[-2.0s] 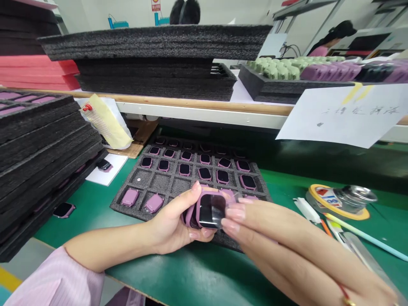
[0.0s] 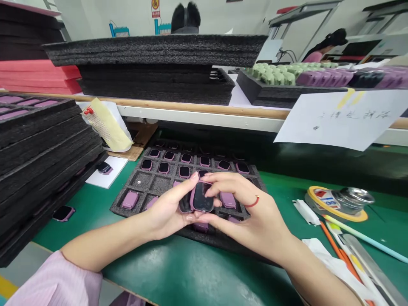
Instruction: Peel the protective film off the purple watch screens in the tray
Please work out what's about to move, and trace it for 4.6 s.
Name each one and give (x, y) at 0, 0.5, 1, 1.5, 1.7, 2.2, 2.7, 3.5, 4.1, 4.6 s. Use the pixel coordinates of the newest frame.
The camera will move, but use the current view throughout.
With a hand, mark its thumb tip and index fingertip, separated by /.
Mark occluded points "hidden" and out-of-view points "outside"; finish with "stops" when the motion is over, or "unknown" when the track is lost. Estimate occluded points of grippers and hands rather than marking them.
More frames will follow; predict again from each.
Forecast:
purple smartwatch body: (203, 197) (209, 202) (207, 204) (208, 206) (207, 206) (208, 208) (173, 187) (160, 185) stops
purple smartwatch body: (186, 203) (189, 209) (185, 212) (186, 212) (186, 213) (186, 207) (204, 262) (202, 205) (207, 212) (205, 212)
clear protective film: (204, 197) (243, 180) (200, 176) (205, 196) (208, 205) hidden hidden hidden hidden hidden
clear protective film: hidden hidden hidden hidden hidden hidden hidden (203, 205) (253, 185) (223, 186)
left hand: (202, 171)/(216, 193) (205, 175)/(228, 196) (198, 176)/(226, 196) (200, 177)/(226, 202) (202, 179)/(226, 204) (207, 180)/(208, 201) (218, 204)/(224, 277) (203, 174)/(213, 202) (205, 177)/(229, 210) (199, 173)/(227, 208)
right hand: (200, 211)/(209, 198) (260, 177)/(267, 186) (202, 223)/(207, 181) unknown

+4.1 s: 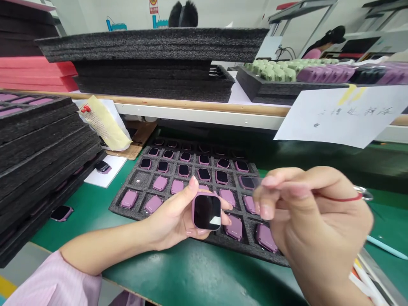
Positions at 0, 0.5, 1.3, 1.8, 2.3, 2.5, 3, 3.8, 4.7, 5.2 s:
purple smartwatch body: (207, 212) (205, 211) (202, 209) (205, 207) (148, 168) (138, 179) stops
purple smartwatch body: (247, 182) (247, 182) (247, 182) (247, 182) (247, 182) (248, 181) (244, 179) hidden (214, 187) (228, 205)
purple smartwatch body: (221, 177) (221, 177) (221, 177) (221, 177) (221, 177) (221, 177) (221, 177) (220, 175) (205, 187) (226, 199)
purple smartwatch body: (203, 174) (203, 174) (203, 174) (203, 174) (203, 174) (203, 174) (203, 174) (207, 172) (196, 189) (213, 196)
purple smartwatch body: (184, 170) (184, 170) (184, 170) (184, 170) (184, 170) (184, 170) (182, 172) hidden (188, 186) (202, 195)
clear protective film: (253, 184) (223, 185) (203, 207) hidden hidden hidden hidden hidden hidden hidden
left hand: (205, 175)/(229, 208) (198, 171)/(226, 207) (206, 177)/(208, 206) (201, 175)/(213, 201) (154, 161)/(152, 158) (141, 171)/(141, 173) (184, 170)/(184, 166) (212, 173)/(203, 168) (206, 161)/(211, 177) (217, 172)/(228, 194)
right hand: (282, 181)/(287, 197) (251, 196)/(253, 176) (209, 224)/(200, 215) (208, 217)/(206, 188) (267, 169)/(268, 148) (249, 184)/(238, 176) (233, 179)/(235, 174) (210, 177)/(213, 171) (215, 190)/(211, 167) (202, 204)/(207, 166)

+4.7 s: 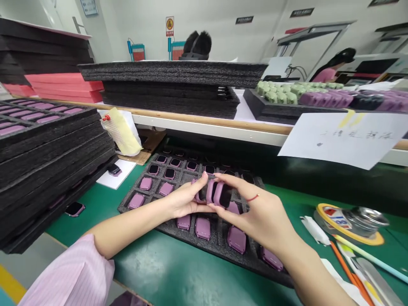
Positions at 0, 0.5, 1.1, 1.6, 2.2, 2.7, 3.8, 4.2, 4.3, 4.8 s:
purple smartwatch body: (219, 194) (231, 211) (244, 219) (243, 216) (240, 216) (235, 215) (250, 216) (250, 218) (247, 219) (242, 222)
purple smartwatch body: (210, 191) (225, 203) (235, 208) (235, 206) (233, 206) (228, 209) (241, 204) (243, 208) (240, 210) (233, 210)
purple smartwatch body: (202, 194) (217, 199) (225, 207) (226, 205) (223, 204) (218, 208) (231, 202) (232, 202) (230, 203) (222, 207)
purple smartwatch body: (195, 191) (207, 198) (214, 205) (215, 203) (214, 202) (207, 208) (218, 199) (219, 199) (217, 200) (211, 204)
left hand: (212, 170)/(216, 186) (222, 180)/(232, 202) (248, 261)/(248, 210) (249, 249)/(243, 211) (250, 240)/(244, 208) (238, 229)/(238, 202) (243, 224)/(241, 205) (239, 213)/(235, 203) (238, 216)/(232, 206) (247, 236)/(242, 205)
right hand: (220, 198)/(217, 175) (207, 209)/(214, 174) (207, 229)/(234, 167) (211, 219)/(236, 163) (213, 222)/(238, 167) (257, 197)/(237, 160) (213, 216)/(250, 164) (212, 215)/(247, 166) (212, 214)/(245, 168) (210, 219)/(241, 175)

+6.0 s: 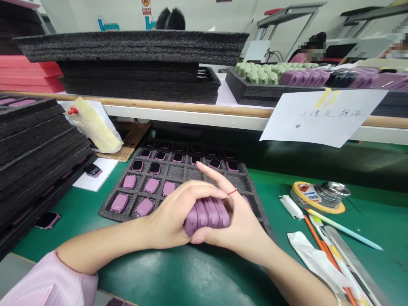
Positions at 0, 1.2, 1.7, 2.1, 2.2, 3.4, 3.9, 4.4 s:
purple smartwatch body: (222, 212) (205, 206) (204, 211) (206, 211) (205, 211) (236, 165) (224, 200) (232, 204)
purple smartwatch body: (212, 212) (189, 209) (187, 212) (188, 212) (188, 212) (191, 197) (201, 203) (207, 216)
purple smartwatch body: (202, 214) (182, 210) (180, 213) (181, 215) (182, 215) (183, 199) (192, 201) (198, 212)
purple smartwatch body: (191, 219) (177, 209) (176, 206) (175, 212) (175, 212) (177, 201) (184, 199) (191, 207)
clear protective film: hidden (230, 182) (197, 177) (206, 206) (209, 215) hidden hidden hidden
left hand: (222, 239)/(225, 198) (193, 192)/(216, 196) (188, 192)/(219, 208) (189, 190)/(214, 196) (190, 191)/(214, 197) (200, 184)/(196, 180) (225, 227)/(205, 190) (232, 246)/(215, 197)
right hand: (186, 234)/(198, 163) (249, 191)/(254, 192) (198, 229)/(202, 188) unknown

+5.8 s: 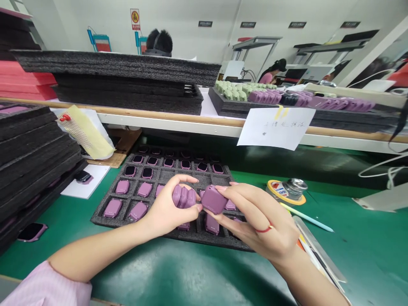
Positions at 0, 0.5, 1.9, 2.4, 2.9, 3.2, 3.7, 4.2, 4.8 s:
purple smartwatch body: (214, 201) (227, 169) (218, 180) stops
purple smartwatch body: (191, 199) (191, 210) (194, 205) (193, 204) (191, 203) (193, 211) (205, 184) (201, 178) (201, 178)
purple smartwatch body: (184, 197) (184, 211) (179, 210) (178, 210) (178, 210) (182, 201) (183, 202) (185, 196) (191, 199)
purple smartwatch body: (177, 196) (177, 205) (173, 213) (171, 213) (170, 213) (175, 201) (176, 208) (174, 201) (177, 206)
clear protective film: hidden hidden (236, 171) (194, 203) (193, 205) hidden hidden hidden hidden
left hand: (203, 206)/(195, 183) (208, 201)/(200, 197) (188, 179)/(208, 194) (187, 179)/(205, 195) (185, 181)/(201, 195) (196, 190)/(196, 204) (193, 183)/(193, 194) (187, 172)/(196, 187) (188, 175)/(197, 202)
right hand: (215, 203)/(218, 193) (222, 176)/(228, 163) (254, 175)/(261, 184) (237, 229)/(207, 211) (213, 231)/(193, 223) (190, 217)/(190, 190) (202, 188)/(202, 170) (204, 173)/(200, 168) (191, 206)/(195, 207)

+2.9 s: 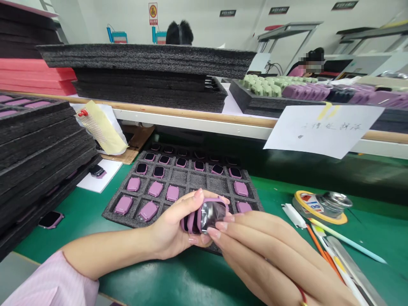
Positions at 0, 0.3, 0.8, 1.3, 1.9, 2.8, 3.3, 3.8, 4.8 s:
purple smartwatch body: (212, 216) (213, 225) (226, 192) (222, 184) stops
purple smartwatch body: (194, 220) (199, 210) (200, 210) (202, 202) (209, 209) (212, 217) (210, 215) (212, 218) (198, 180)
purple smartwatch body: (186, 222) (190, 208) (191, 216) (188, 206) (192, 213) (191, 222) (190, 221) (192, 219) (207, 217)
clear protective film: hidden hidden hidden hidden (210, 208) (217, 219) (212, 214) hidden hidden
left hand: (205, 188)/(222, 205) (217, 200)/(214, 213) (213, 191)/(210, 201) (206, 177)/(214, 193) (208, 181)/(215, 211) (211, 187)/(230, 207) (212, 189)/(228, 207) (211, 186)/(214, 210) (214, 185)/(227, 219)
right hand: (238, 253)/(213, 239) (208, 230)/(210, 199) (221, 195)/(222, 175) (223, 177)/(217, 171) (209, 215)/(215, 219) (253, 250)/(227, 233) (216, 238)/(204, 231) (205, 232)/(215, 203) (204, 230)/(213, 205)

